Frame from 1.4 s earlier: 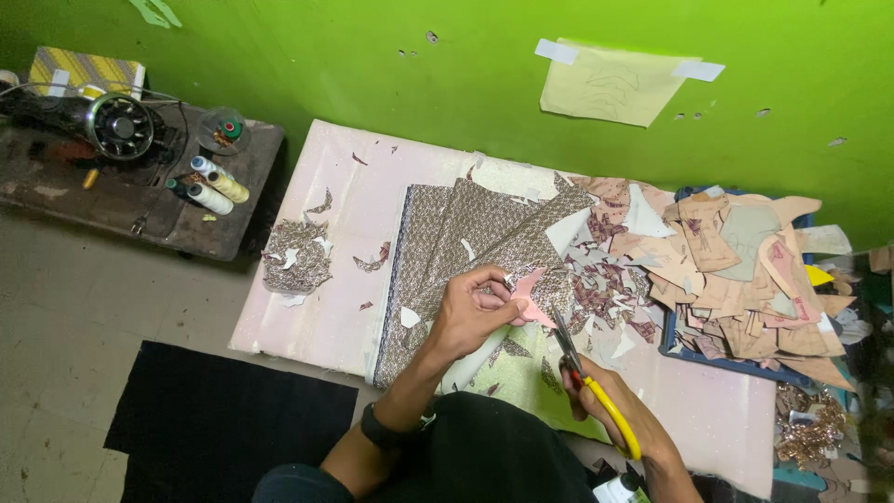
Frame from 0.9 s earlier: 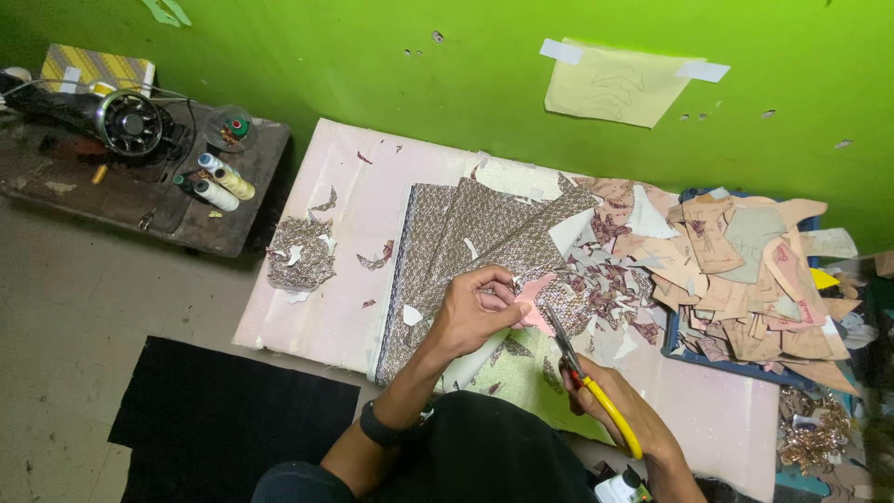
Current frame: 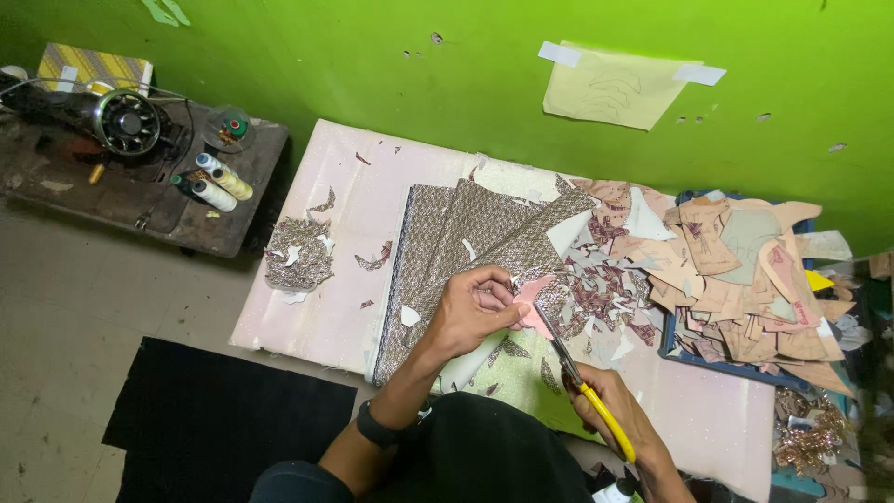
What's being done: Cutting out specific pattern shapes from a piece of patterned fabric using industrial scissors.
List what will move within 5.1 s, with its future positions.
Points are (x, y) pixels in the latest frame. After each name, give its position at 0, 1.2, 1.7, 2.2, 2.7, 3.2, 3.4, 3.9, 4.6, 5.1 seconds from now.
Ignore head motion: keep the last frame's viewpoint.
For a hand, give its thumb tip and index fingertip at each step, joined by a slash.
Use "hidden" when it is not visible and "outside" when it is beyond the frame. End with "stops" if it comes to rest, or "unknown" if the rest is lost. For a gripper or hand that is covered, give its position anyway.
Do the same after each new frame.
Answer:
yellow and red handled scissors: (578, 381) (586, 381) (629, 335) (615, 333) (607, 336) (586, 403) (577, 400) (567, 392) (560, 390) (556, 391)
pink template with patterned fabric piece: (531, 305) (526, 304) (549, 347) (546, 345) (532, 339) (479, 324) (486, 334) (489, 340) (488, 343) (498, 352)
left hand: (522, 311)/(514, 287) (519, 306)/(511, 282) (543, 350)/(538, 331) (548, 334)/(548, 324) (539, 324)/(539, 316) (490, 314)/(492, 312) (499, 326)/(504, 323) (503, 336)/(510, 332) (506, 343)/(511, 339) (510, 356)/(517, 349)
right hand: (570, 393)/(576, 400) (587, 401)/(574, 387) (577, 343)/(600, 335) (570, 333)/(592, 326) (564, 350)/(578, 335) (576, 414)/(597, 411) (566, 413)/(584, 409) (559, 409)/(577, 403) (553, 411)/(575, 397) (555, 414)/(570, 400)

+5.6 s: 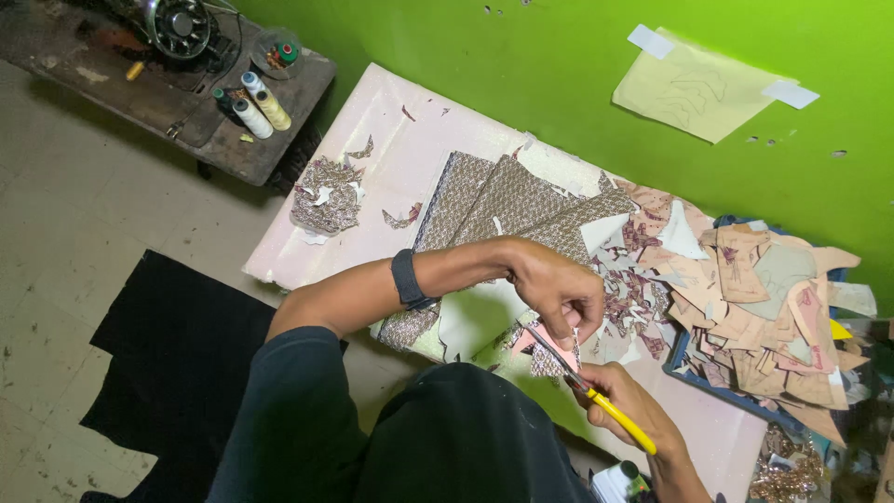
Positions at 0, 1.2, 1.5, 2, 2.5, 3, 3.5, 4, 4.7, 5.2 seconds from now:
yellow and red handled scissors: (587, 388) (638, 331) (625, 328) (610, 391) (599, 382) (606, 389) (607, 390) (596, 373) (602, 383) (603, 383)
pink template with patterned fabric piece: (545, 347) (578, 289) (579, 295) (553, 286) (559, 290) (550, 287) (556, 286) (558, 282) (553, 268) (560, 274)
left hand: (560, 352)/(563, 346) (578, 276)/(580, 268) (574, 300)/(578, 278) (551, 285)/(553, 262) (555, 289)/(557, 269) (548, 283)/(554, 259) (556, 283)/(559, 261) (557, 280)/(557, 258) (554, 265)/(552, 245) (559, 270)/(560, 250)
right hand: (597, 415)/(591, 401) (592, 326)/(613, 330) (595, 326)/(610, 328) (601, 399)/(608, 421) (593, 392)/(587, 408) (607, 399)/(598, 418) (628, 397)/(591, 420) (615, 388)/(571, 394) (592, 397)/(601, 398) (624, 394)/(586, 412)

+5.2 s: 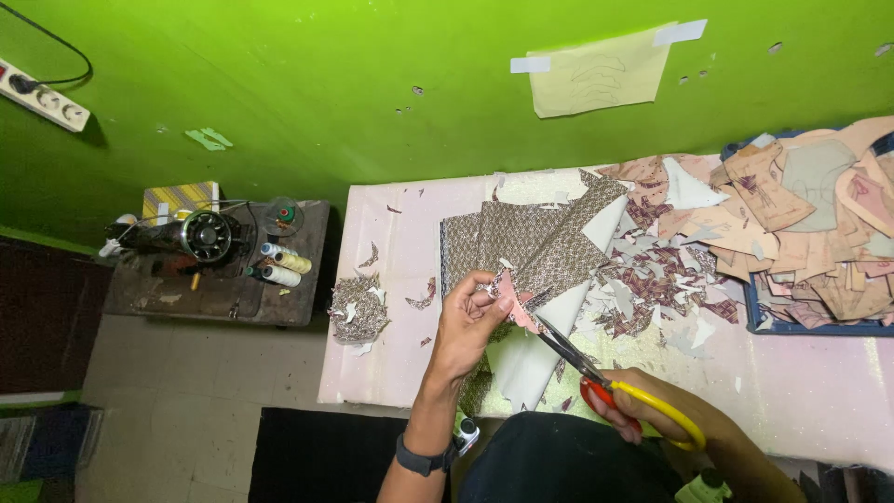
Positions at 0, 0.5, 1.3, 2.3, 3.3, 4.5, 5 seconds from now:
yellow and red handled scissors: (602, 383) (598, 375) (616, 344) (613, 311) (628, 311) (621, 307) (618, 305)
pink template with patterned fabric piece: (513, 302) (516, 305) (528, 307) (552, 327) (552, 304) stops
left hand: (508, 299)/(504, 281) (514, 300)/(512, 289) (522, 304)/(515, 289) (553, 328)/(549, 309) (558, 311)/(557, 299) (554, 307)/(550, 303) (539, 299)/(547, 307)
right hand: (615, 387)/(608, 416) (615, 378)/(604, 410) (631, 350)/(601, 376) (576, 330)/(593, 321) (580, 323)/(600, 315) (576, 328)/(596, 319) (573, 329)/(592, 322)

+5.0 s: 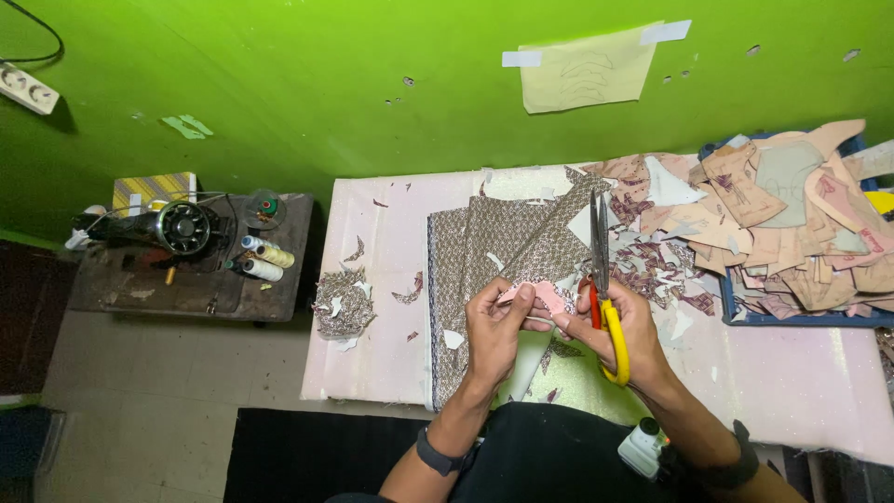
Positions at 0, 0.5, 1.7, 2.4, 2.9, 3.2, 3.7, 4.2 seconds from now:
yellow and red handled scissors: (603, 296) (610, 293) (621, 287) (619, 286) (626, 284) (617, 291) (612, 290) (580, 340)
pink template with patterned fabric piece: (541, 293) (545, 291) (557, 297) (549, 293) (554, 285) (547, 290) (538, 286) (501, 262)
left hand: (527, 290)/(535, 298) (532, 294)/(528, 278) (537, 299)/(535, 292) (525, 291)/(530, 278) (551, 309)/(565, 295) (555, 303)/(555, 290) (548, 297)/(541, 282) (510, 269)/(498, 259)
right hand: (560, 319)/(579, 313) (565, 316)/(584, 309) (574, 304)/(594, 301) (573, 300)/(596, 297) (578, 292)/(601, 287) (570, 298)/(595, 292) (565, 303)/(586, 299) (570, 345)/(571, 357)

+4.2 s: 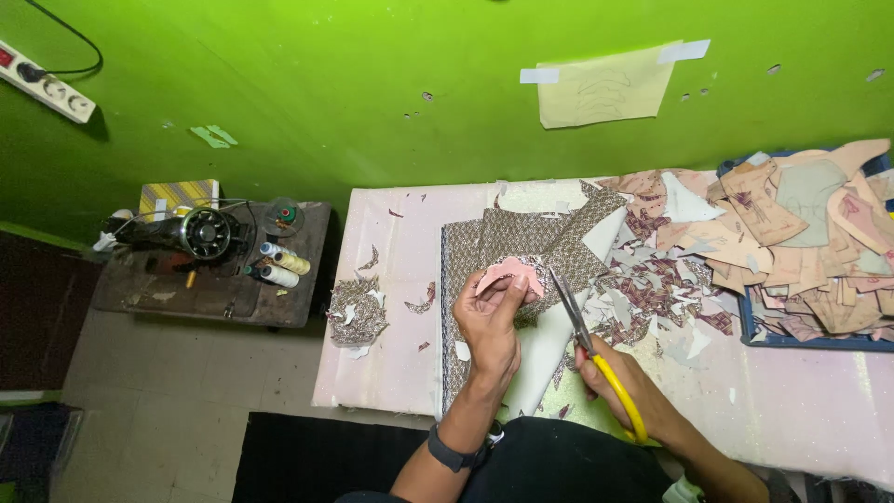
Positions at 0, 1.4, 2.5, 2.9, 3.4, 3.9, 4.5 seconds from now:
yellow and red handled scissors: (591, 352) (580, 340) (587, 337) (593, 350) (595, 350) (595, 351) (622, 319)
pink template with patterned fabric piece: (513, 272) (528, 273) (532, 280) (530, 284) (537, 288) (541, 288) (559, 302)
left hand: (522, 280)/(510, 269) (537, 281)/(524, 272) (542, 290)/(530, 274) (539, 298)/(533, 282) (546, 306)/(541, 286) (550, 307)/(544, 288) (563, 320)/(559, 301)
right hand: (581, 357)/(582, 369) (562, 349)/(569, 355) (572, 353)/(583, 360) (582, 367)/(592, 370) (592, 372)/(597, 374) (589, 373)/(599, 374) (587, 338)/(599, 336)

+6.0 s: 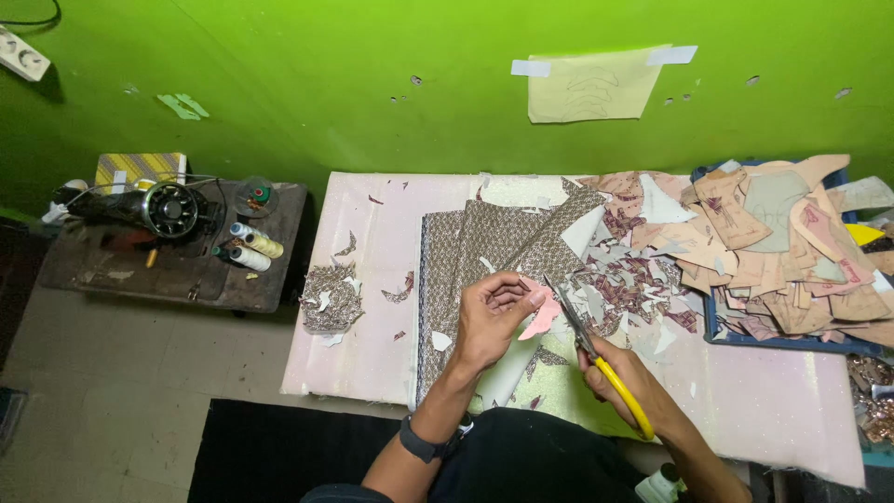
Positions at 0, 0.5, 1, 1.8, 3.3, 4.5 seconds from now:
yellow and red handled scissors: (594, 355) (591, 358) (590, 358) (602, 333) (670, 399) (670, 399)
pink template with patterned fabric piece: (542, 312) (542, 316) (539, 316) (544, 319) (600, 368) outside
left hand: (542, 299)/(536, 289) (542, 305)/(536, 294) (542, 303)/(534, 296) (547, 303)/(540, 294) (606, 365)/(588, 366) outside
right hand: (581, 365)/(588, 372) (579, 372)/(592, 378) (581, 378)/(597, 376) (578, 347)/(594, 347) (637, 369)/(629, 352) (432, 456)/(420, 452)

